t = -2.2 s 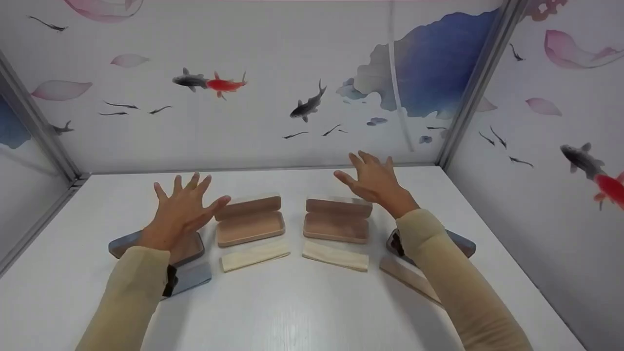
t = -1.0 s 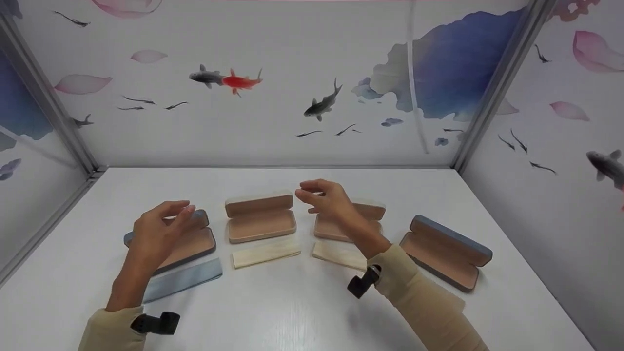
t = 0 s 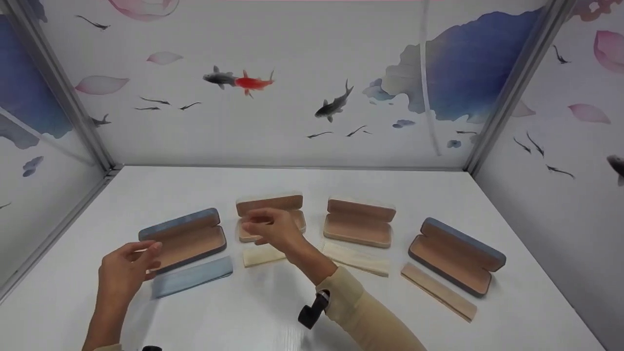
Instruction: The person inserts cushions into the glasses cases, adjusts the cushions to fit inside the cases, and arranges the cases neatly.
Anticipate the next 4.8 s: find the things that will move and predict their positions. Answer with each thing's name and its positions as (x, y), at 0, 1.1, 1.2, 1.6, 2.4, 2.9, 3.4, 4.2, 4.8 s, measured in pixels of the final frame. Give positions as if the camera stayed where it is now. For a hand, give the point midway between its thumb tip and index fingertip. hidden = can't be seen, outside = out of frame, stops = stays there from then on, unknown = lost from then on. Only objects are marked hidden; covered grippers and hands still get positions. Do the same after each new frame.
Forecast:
folded light blue cloth: (192, 277) (193, 277) (193, 277) (193, 276) (193, 276) (193, 273) (189, 259) (185, 248) (185, 246)
left hand: (166, 245) (165, 281) (165, 283) (164, 285) (165, 284) (164, 276) (162, 267) (156, 252) (156, 255)
right hand: (251, 221) (232, 254) (232, 255) (231, 259) (230, 264) (232, 257) (228, 242) (225, 232) (222, 229)

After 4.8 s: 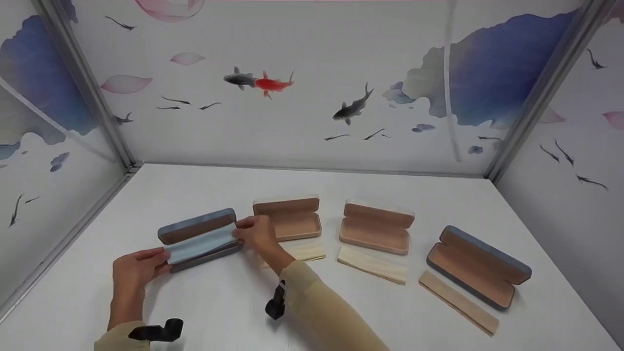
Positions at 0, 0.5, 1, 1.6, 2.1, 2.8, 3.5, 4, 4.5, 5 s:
left hand: (174, 253) (174, 255) (174, 254) (162, 248) (161, 236) (167, 237) (171, 239) (172, 241) (175, 244) (176, 246)
right hand: (239, 230) (238, 232) (240, 233) (242, 227) (243, 215) (240, 211) (236, 219) (237, 225) (241, 229) (241, 233)

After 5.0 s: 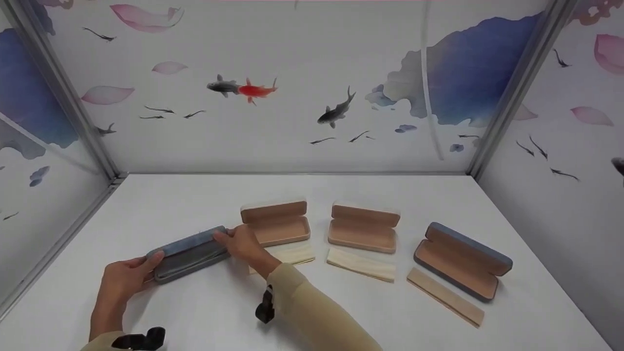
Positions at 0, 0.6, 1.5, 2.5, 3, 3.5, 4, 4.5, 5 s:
left hand: (163, 256) (165, 259) (167, 263) (167, 266) (164, 262) (143, 241) (145, 222) (176, 214) (207, 211)
right hand: (229, 239) (230, 245) (227, 242) (229, 244) (229, 242) (233, 221) (246, 210) (266, 203) (296, 200)

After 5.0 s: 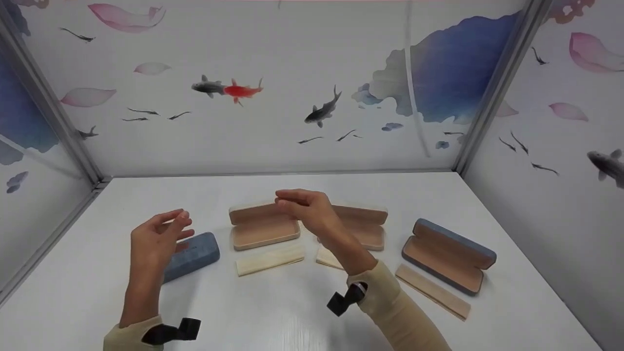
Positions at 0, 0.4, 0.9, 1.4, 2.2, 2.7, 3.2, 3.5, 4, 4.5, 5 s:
folded cream cloth: (270, 260) (270, 260) (270, 260) (270, 260) (270, 259) (271, 259) (269, 259) (267, 257) (266, 250) (269, 238) (266, 232)
left hand: (192, 213) (215, 221) (225, 229) (236, 239) (244, 255) (247, 262) (244, 259) (243, 254) (241, 249) (243, 237) (242, 233)
right hand: (283, 200) (294, 206) (299, 213) (300, 226) (301, 243) (300, 249) (300, 251) (300, 247) (300, 239) (303, 228) (298, 219)

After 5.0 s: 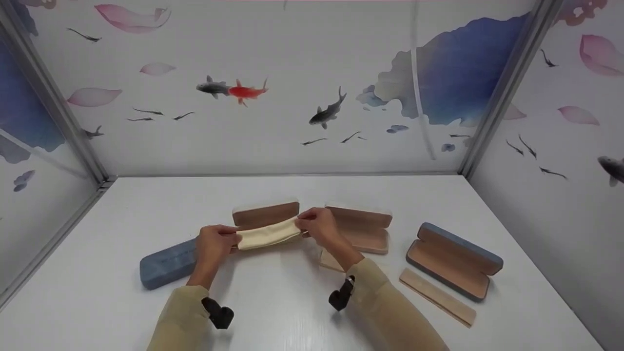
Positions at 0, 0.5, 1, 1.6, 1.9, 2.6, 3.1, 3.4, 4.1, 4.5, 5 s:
left hand: (245, 234) (245, 229) (247, 229) (245, 229) (245, 229) (244, 228) (242, 216) (247, 212) (249, 215) stops
right hand: (301, 221) (301, 219) (302, 219) (302, 220) (302, 221) (302, 220) (305, 208) (304, 200) (300, 203) (299, 205) (297, 208)

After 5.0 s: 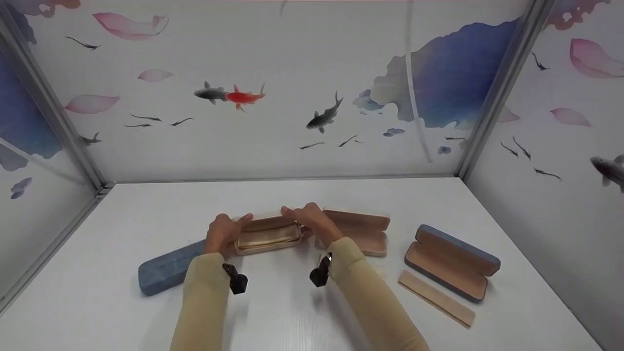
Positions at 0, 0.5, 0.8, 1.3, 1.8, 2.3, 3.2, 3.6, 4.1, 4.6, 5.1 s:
left hand: (247, 222) (247, 225) (248, 227) (248, 229) (252, 235) (250, 235) (247, 236) (248, 238) (247, 240) (247, 242) (239, 232)
right hand: (295, 212) (295, 219) (295, 220) (297, 220) (291, 228) (296, 230) (295, 235) (293, 234) (293, 232) (295, 233) (301, 226)

